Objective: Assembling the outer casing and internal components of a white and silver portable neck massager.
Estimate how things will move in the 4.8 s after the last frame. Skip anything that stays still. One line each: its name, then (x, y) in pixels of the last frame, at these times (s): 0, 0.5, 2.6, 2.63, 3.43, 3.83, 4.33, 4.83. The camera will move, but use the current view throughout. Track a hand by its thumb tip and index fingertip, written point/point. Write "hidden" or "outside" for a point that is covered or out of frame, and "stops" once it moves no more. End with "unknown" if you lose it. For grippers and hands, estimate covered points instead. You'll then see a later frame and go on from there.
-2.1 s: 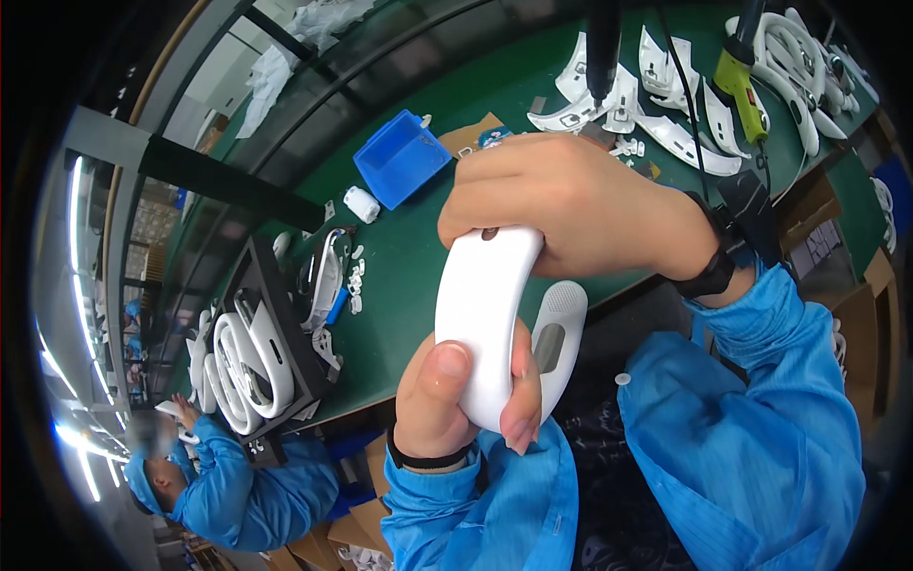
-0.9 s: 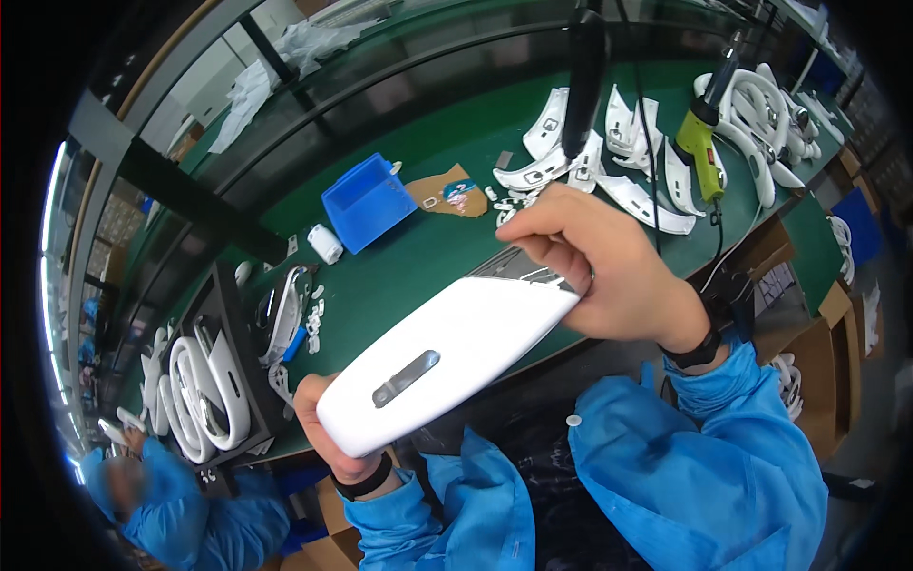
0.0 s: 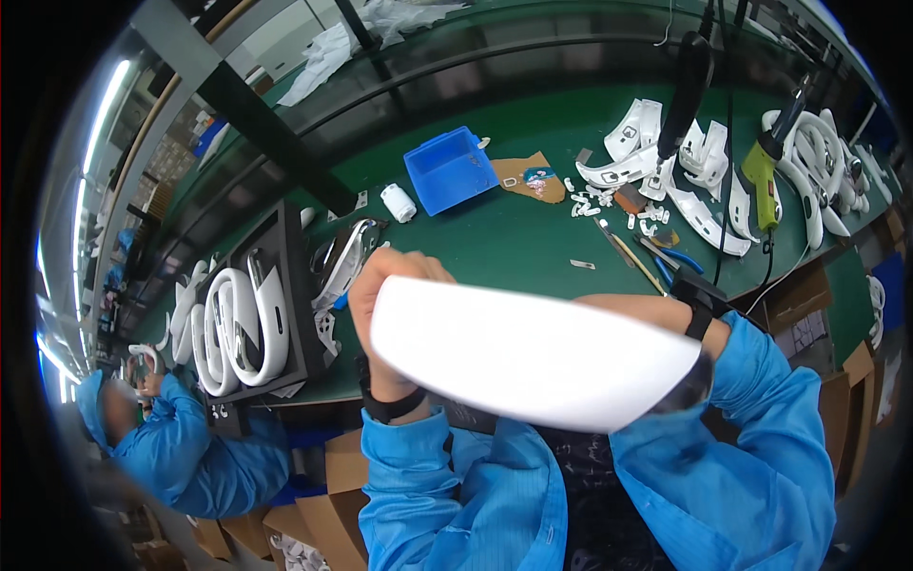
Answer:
white and silver U-shaped neck massager: (528, 357) (530, 214) (502, 373) (497, 371) (534, 387) (540, 383) (530, 371) (553, 375)
curved white cover panel with slot: hidden hidden (525, 255) (527, 249) (551, 312) (552, 319) (528, 311) (544, 318)
left hand: (431, 293)/(429, 263) (492, 263)/(476, 256) (516, 443)/(488, 304) (493, 459)/(476, 290) (466, 313)/(541, 277) (477, 320)/(540, 277) (506, 334)/(550, 310) (507, 337)/(567, 321)
right hand: (553, 346)/(536, 347) (572, 353)/(559, 309) (590, 256)/(559, 223) (592, 247)/(560, 215) (597, 264)/(575, 242) (594, 260)/(572, 244) (575, 257)/(562, 239) (580, 257)/(561, 242)

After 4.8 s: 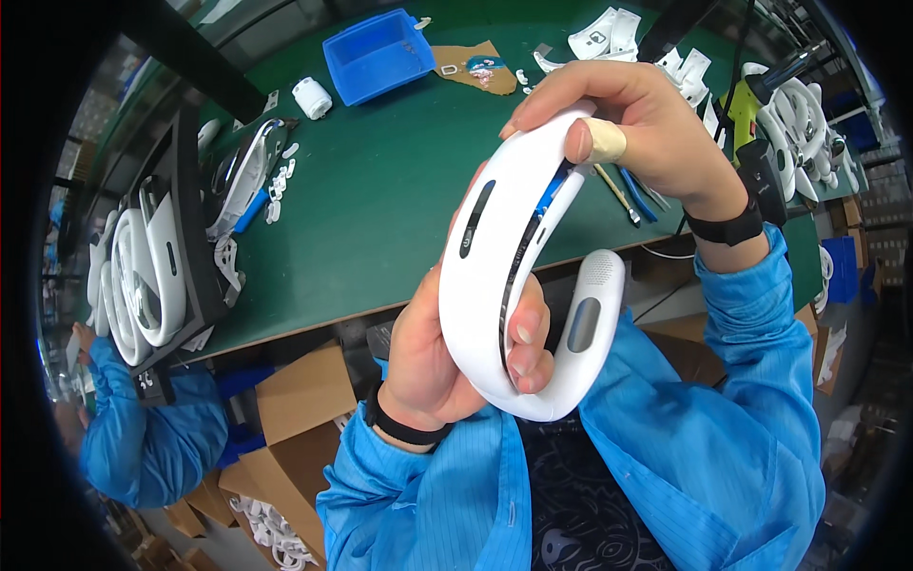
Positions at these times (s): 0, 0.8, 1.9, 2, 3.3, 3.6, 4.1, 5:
white and silver U-shaped neck massager: (514, 307) (566, 293) (451, 265) (456, 265) (422, 272) (428, 275) (420, 280) (424, 286)
curved white cover panel with slot: (492, 228) (494, 240) (509, 178) (510, 174) (510, 182) stops
left hand: (447, 252)/(538, 230) (471, 245)/(559, 242) (521, 342)/(388, 201) (518, 331)/(396, 198) (438, 316)/(359, 217) (422, 293)/(398, 219) stops
right hand: (556, 145)/(527, 126) (532, 141)/(451, 100) (555, 259)/(548, 254) (554, 263)/(545, 253) (459, 384)/(464, 333) (456, 368)/(455, 323) (444, 366)/(443, 320) (453, 375)/(456, 330)

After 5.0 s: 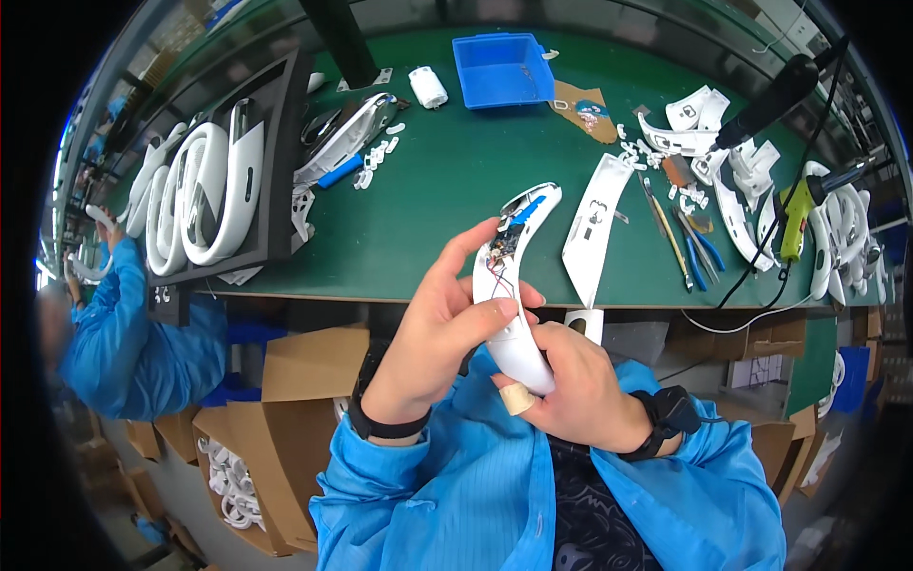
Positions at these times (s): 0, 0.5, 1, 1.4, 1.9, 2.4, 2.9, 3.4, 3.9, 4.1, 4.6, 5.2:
white and silver U-shaped neck massager: (508, 293) (507, 294) (501, 294) (503, 293) (505, 290) (511, 288) (530, 294) (507, 294) (497, 321) (490, 316) (486, 309) (516, 287)
left hand: (508, 298)/(495, 225) (496, 285)/(496, 231) (498, 297)/(495, 231) (494, 296)/(494, 229) (499, 281)/(496, 229) (500, 288)/(500, 201) (476, 288)/(488, 242) (542, 318)/(567, 286) (567, 347)/(557, 286) (575, 347)/(566, 286) (579, 345)/(575, 286) (528, 310)/(582, 305)
right hand: (505, 381)/(524, 340) (507, 386)/(524, 342) (504, 391)/(520, 347) (507, 388)/(525, 345) (508, 388)/(526, 345) (516, 393)/(532, 346) (547, 402)/(549, 353) (597, 363)/(607, 322) (584, 358)/(589, 323) (595, 359)/(590, 321) (587, 361)/(580, 318) (560, 369)/(561, 332)

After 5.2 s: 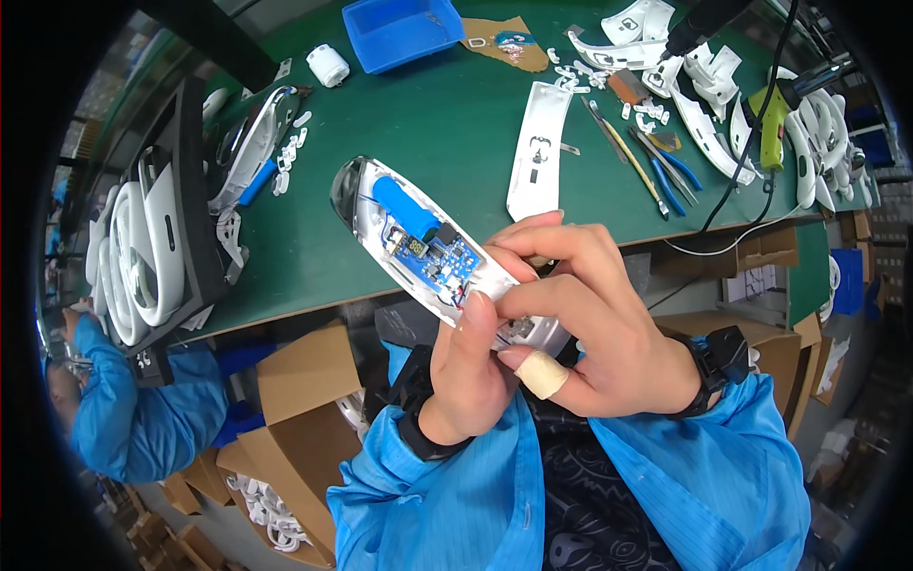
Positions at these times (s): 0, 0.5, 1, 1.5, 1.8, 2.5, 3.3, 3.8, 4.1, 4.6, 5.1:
white and silver U-shaped neck massager: (445, 264) (447, 270) (440, 267) (446, 252) (452, 247) (439, 276) (404, 265) (405, 249) (394, 250) (444, 246) (454, 273)
curved white cover panel with slot: (538, 153) (538, 153) (538, 153) (538, 153) (538, 153) (538, 153) (554, 164) (555, 240) (556, 230) (601, 143) (531, 198)
left hand: (458, 293)/(531, 267) (449, 308)/(526, 259) (499, 307)/(537, 242) (492, 305)/(544, 262) (474, 284)/(541, 258) (421, 287)/(501, 259) (460, 319)/(476, 198) (561, 319)/(487, 177) (559, 313)/(482, 175) (564, 328)/(544, 203) (592, 339)/(571, 277)
right hand: (524, 344)/(513, 304) (541, 343)/(534, 301) (536, 341)/(549, 281) (529, 344)/(522, 301) (530, 347)/(521, 302) (588, 159)/(553, 124) (622, 266)/(605, 117) (620, 352)/(611, 217) (605, 346)/(595, 248) (631, 320)/(631, 199) (625, 336)/(638, 192)

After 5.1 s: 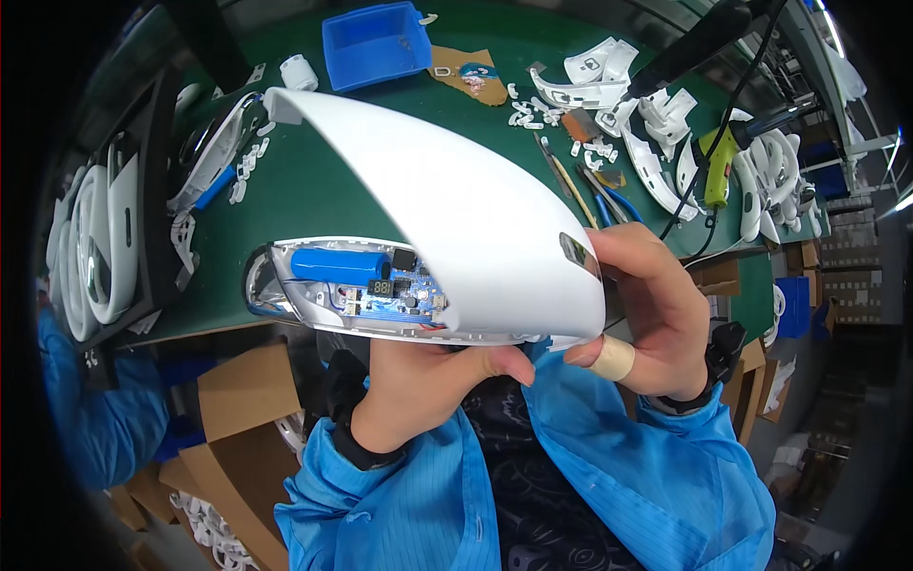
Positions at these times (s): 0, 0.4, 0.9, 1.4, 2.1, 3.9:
white and silver U-shaped neck massager: (399, 297) (398, 303) (371, 300) (367, 294) (423, 309) (386, 314)
curved white cover panel with slot: (478, 228) (417, 273) (402, 280) (389, 276) (400, 279) (398, 289)
left hand: (531, 364)/(512, 305) (539, 358)/(526, 305) (543, 359)/(510, 271) (538, 405)/(482, 227) (365, 346)/(365, 218) (439, 348)/(390, 216)
right hand: (563, 361)/(580, 228) (543, 356)/(548, 248) (526, 337)/(526, 277) (517, 264)/(504, 297) (510, 225)/(491, 293) (502, 339)/(492, 234)

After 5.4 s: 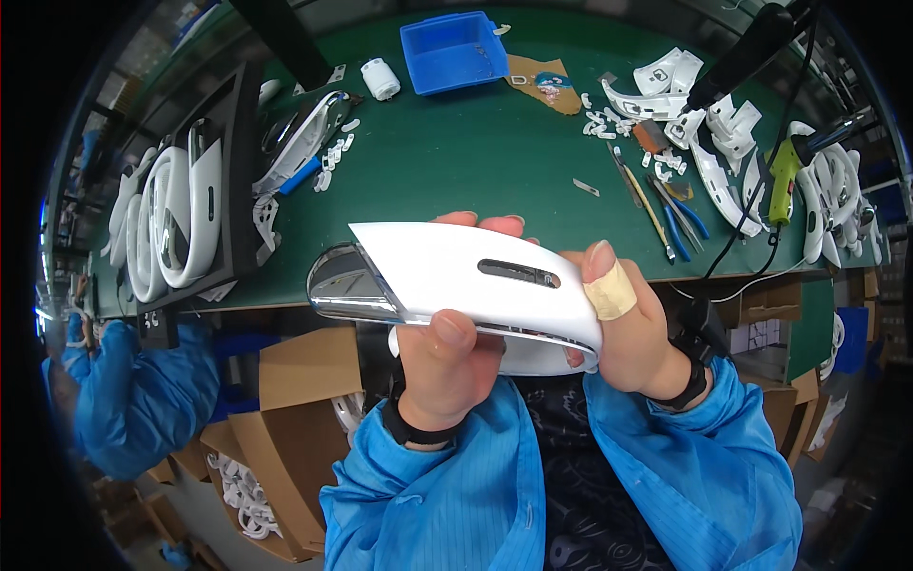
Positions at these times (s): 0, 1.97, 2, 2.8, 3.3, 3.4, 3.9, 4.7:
white and silver U-shaped neck massager: (456, 303) (496, 309) (498, 310) (475, 283) (558, 256) (552, 277) (481, 294) (493, 315)
curved white cover panel with slot: (478, 278) (447, 299) (449, 301) (449, 308) (593, 229) (590, 244) (505, 258) (519, 276)
left hand: (448, 324)/(463, 208) (358, 206)/(412, 170) (361, 208)/(413, 172) (328, 244)/(441, 188) (401, 252)/(348, 72) (375, 334)/(370, 93) (413, 341)/(423, 226) (377, 377)/(377, 265)
right hand: (586, 241)/(557, 323) (483, 369)/(524, 300) (483, 366)/(525, 297) (482, 346)/(515, 297) (661, 240)/(597, 250) (672, 220)/(591, 265) (513, 323)/(544, 229) (539, 319)/(528, 261)

